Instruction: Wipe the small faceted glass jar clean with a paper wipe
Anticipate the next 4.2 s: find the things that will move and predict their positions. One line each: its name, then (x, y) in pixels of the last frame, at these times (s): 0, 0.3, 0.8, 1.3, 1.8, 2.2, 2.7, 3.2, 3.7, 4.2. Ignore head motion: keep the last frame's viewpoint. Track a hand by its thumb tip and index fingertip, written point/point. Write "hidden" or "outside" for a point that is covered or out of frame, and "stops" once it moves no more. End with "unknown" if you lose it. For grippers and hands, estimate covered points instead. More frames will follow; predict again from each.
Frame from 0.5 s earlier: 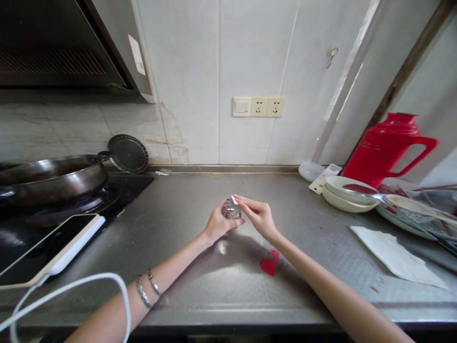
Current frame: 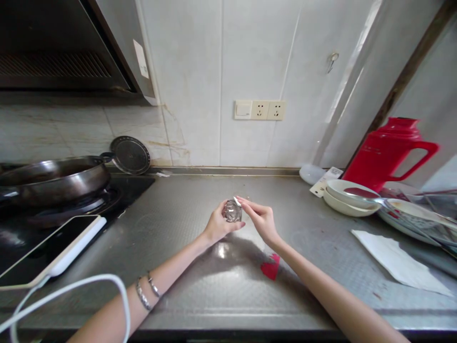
left hand: (247, 224)/(238, 204) (245, 219)/(237, 205) (242, 218)/(236, 203) (241, 219)/(231, 196) (242, 227)/(232, 202) (247, 235)/(237, 203) stops
right hand: (242, 205)/(236, 202) (240, 211)/(234, 206) (241, 211)/(234, 197) (233, 221)/(235, 194) (236, 213)/(233, 200) (243, 203)/(237, 203) (245, 208)/(236, 204) (243, 209)/(234, 205) (240, 215)/(230, 209) (241, 215)/(232, 209)

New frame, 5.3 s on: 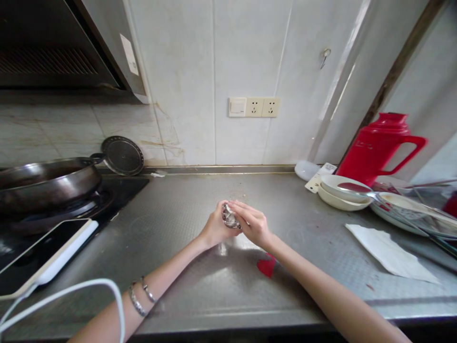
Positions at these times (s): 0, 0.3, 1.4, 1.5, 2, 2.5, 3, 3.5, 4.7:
small white paper wipe: (228, 207) (236, 200) (227, 207) (228, 207) (231, 204) (233, 202) stops
right hand: (237, 214)/(227, 209) (241, 202)/(234, 200) (234, 213)/(224, 208) (232, 216)/(221, 211) (234, 217)/(222, 212) (240, 206)/(232, 202) stops

